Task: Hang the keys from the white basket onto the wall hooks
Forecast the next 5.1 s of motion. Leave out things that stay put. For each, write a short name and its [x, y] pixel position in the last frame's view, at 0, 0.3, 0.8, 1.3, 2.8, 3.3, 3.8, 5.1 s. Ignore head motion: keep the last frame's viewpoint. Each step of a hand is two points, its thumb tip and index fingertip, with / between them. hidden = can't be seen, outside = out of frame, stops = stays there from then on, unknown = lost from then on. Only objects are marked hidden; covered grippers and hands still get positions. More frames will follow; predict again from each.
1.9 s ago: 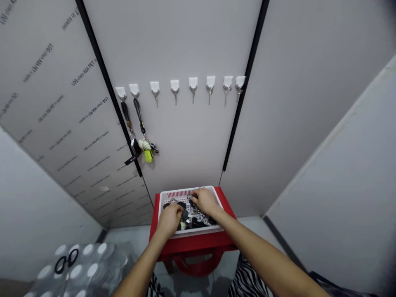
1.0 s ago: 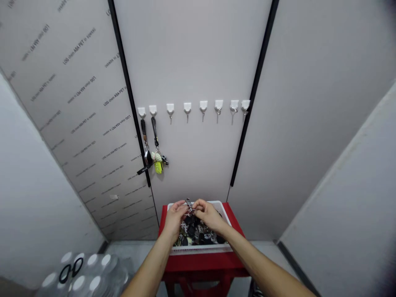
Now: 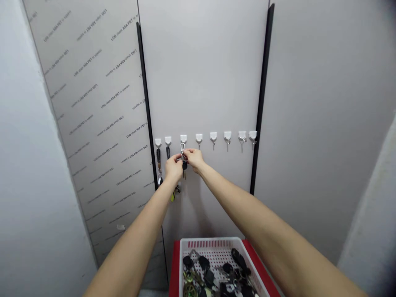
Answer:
black and brass keys with silver clip: hidden hidden hidden [225, 280] [202, 169] stops
bunch of small black-headed keys: hidden hidden hidden hidden [231, 296] [231, 296] [230, 292] [228, 267]
left hand: [182, 162]/[183, 156] [182, 170]/[183, 164] [204, 264]/[206, 257] [210, 279]/[211, 273] [200, 168]/[202, 162] [198, 172]/[201, 167] [206, 275]/[210, 271] [222, 269]/[225, 268]
right hand: [183, 152]/[181, 153] [186, 157]/[184, 158] [227, 252]/[222, 251] [237, 295]/[227, 281] [201, 159]/[199, 160] unknown

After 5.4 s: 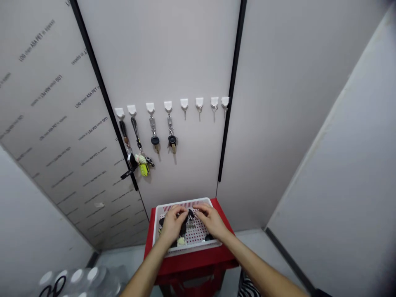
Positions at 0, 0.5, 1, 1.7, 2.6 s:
bunch of small black-headed keys: [191, 215] [189, 170] [182, 118] [185, 123] [185, 123]
left hand: [187, 211]/[189, 214] [184, 168]/[184, 163] [180, 126]/[181, 117] [179, 211]/[182, 205] [181, 216]/[182, 221]
right hand: [195, 213]/[192, 209] [190, 163]/[189, 166] [188, 111]/[187, 114] [207, 205]/[203, 204] [187, 218]/[182, 216]

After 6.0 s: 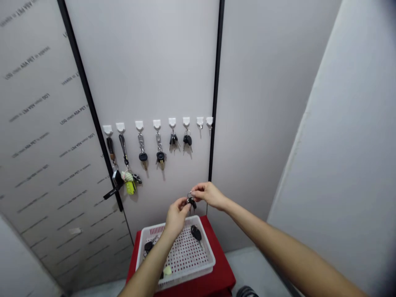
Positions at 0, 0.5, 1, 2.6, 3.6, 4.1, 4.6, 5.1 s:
black car fob with brown and black strap: [116, 172] [116, 172] [116, 172] [116, 172] [116, 172] [116, 172] [111, 159] [93, 138]
keychain with neon green tag and pale charms: [130, 181] [130, 181] [130, 181] [130, 181] [130, 181] [130, 181] [130, 180] [118, 167]
black-headed key with silver clip: [143, 153] [143, 153] [143, 153] [143, 153] [143, 153] [142, 154] [142, 154] [139, 132]
ring of black and silver keys: [191, 201] [202, 139] stops
black oval fob with keys: [196, 233] [196, 233] [196, 233] [209, 201] [210, 140] stops
left hand: [190, 205]/[192, 200] [200, 150]/[202, 140] [188, 172]/[188, 165] unknown
right hand: [191, 194]/[191, 195] [206, 128]/[205, 129] [209, 142]/[207, 139] [210, 191]/[207, 191] [218, 132]/[215, 135] [164, 166]/[177, 135] [139, 158]/[144, 150] [136, 121]/[136, 126]

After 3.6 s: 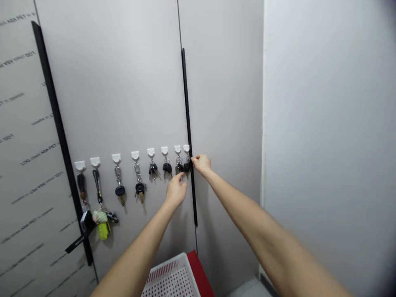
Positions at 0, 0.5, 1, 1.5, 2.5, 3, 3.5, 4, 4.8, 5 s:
black car fob with brown and black strap: [86, 214] [86, 214] [80, 198] [61, 177] outside outside stops
keychain with neon green tag and pale charms: [103, 223] [103, 223] [102, 221] [90, 207] [129, 274] outside stops
black-headed key with silver clip: [120, 187] [116, 188] [113, 189] [109, 166] [136, 178] [145, 174] [140, 177] [150, 244] hidden hidden
black and brass keys with silver clip: [140, 186] [140, 186] [140, 186] [140, 186] [135, 176] [137, 188] [138, 180] [158, 245] hidden hidden
bunch of small black-headed keys: [153, 170] [153, 170] [153, 170] [153, 170] [153, 170] [153, 170] [153, 170] [153, 170] [148, 149] [153, 174]
black-headed keys on a ring: [167, 168] [167, 168] [167, 168] [167, 168] [167, 168] [167, 168] [167, 168] [167, 168] [163, 146] [163, 177]
left hand: [185, 184]/[184, 173] [128, 204]/[105, 181] [95, 205]/[66, 202] [65, 182]/[69, 180] outside/[147, 294] [132, 263]/[136, 244] [125, 201]/[128, 194] [140, 182]/[139, 178] [144, 146]/[146, 153] [152, 169]/[151, 179]
right hand: [193, 159]/[192, 161] [135, 205]/[149, 170] [113, 194]/[120, 184] [111, 156]/[110, 161] [134, 169]/[134, 173] [130, 180]/[134, 179] [131, 166]/[138, 168] [144, 230]/[148, 236] [162, 150]/[160, 147] [158, 178]/[154, 177]

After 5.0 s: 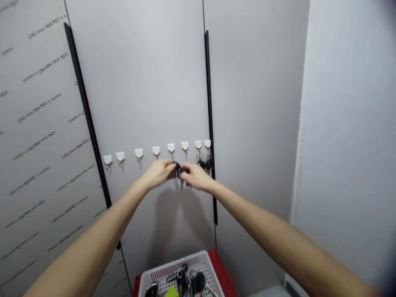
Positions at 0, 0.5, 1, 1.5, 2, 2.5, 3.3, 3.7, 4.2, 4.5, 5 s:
black car fob with brown and black strap: [152, 290] [152, 290] [152, 290] [152, 290] [152, 290] [152, 290] [166, 266] [143, 225] [112, 202] [115, 196] [113, 200]
ring of black and silver keys: [200, 163] [200, 163] [193, 202] [181, 258] hidden hidden hidden hidden hidden hidden hidden
black oval fob with keys: [209, 163] [210, 163] [214, 141] [189, 259] hidden hidden hidden hidden hidden hidden hidden
left hand: [176, 166]/[175, 176] [192, 203]/[191, 198] unknown
right hand: [181, 175]/[176, 174] [207, 173]/[207, 166] [213, 140]/[211, 144] [187, 254]/[188, 260] [169, 209]/[169, 237] [168, 216]/[169, 246] [161, 275]/[163, 271] [125, 201]/[128, 195] [97, 173]/[101, 171] [101, 172]/[103, 172] [121, 196]/[122, 194]

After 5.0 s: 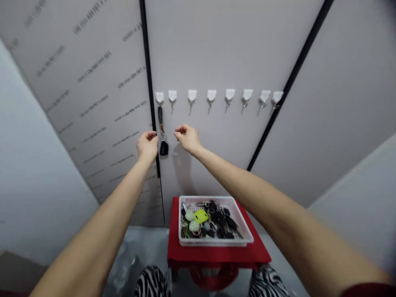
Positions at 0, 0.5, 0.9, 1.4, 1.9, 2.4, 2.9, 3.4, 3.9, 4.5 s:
keychain with neon green tag and pale charms: [198, 218] [199, 219] [197, 213] [201, 197] [206, 201] [208, 207] [198, 215] [203, 215] [189, 181] [174, 155]
left hand: [159, 141]/[158, 137] [203, 222]/[199, 214] [201, 211]/[198, 208] [206, 194]/[200, 191] [204, 199]/[201, 192] [207, 199]/[205, 207] [204, 193]/[197, 188] [204, 188]/[200, 176] [193, 148]/[193, 143] [170, 112]/[169, 109]
right hand: [177, 136]/[176, 136] [213, 219]/[207, 216] [217, 222]/[210, 214] [208, 228]/[202, 220] [229, 202]/[224, 202] [226, 200]/[225, 201] [220, 209]/[221, 215] [209, 179]/[203, 183] [192, 142]/[190, 140] [178, 106]/[176, 107]

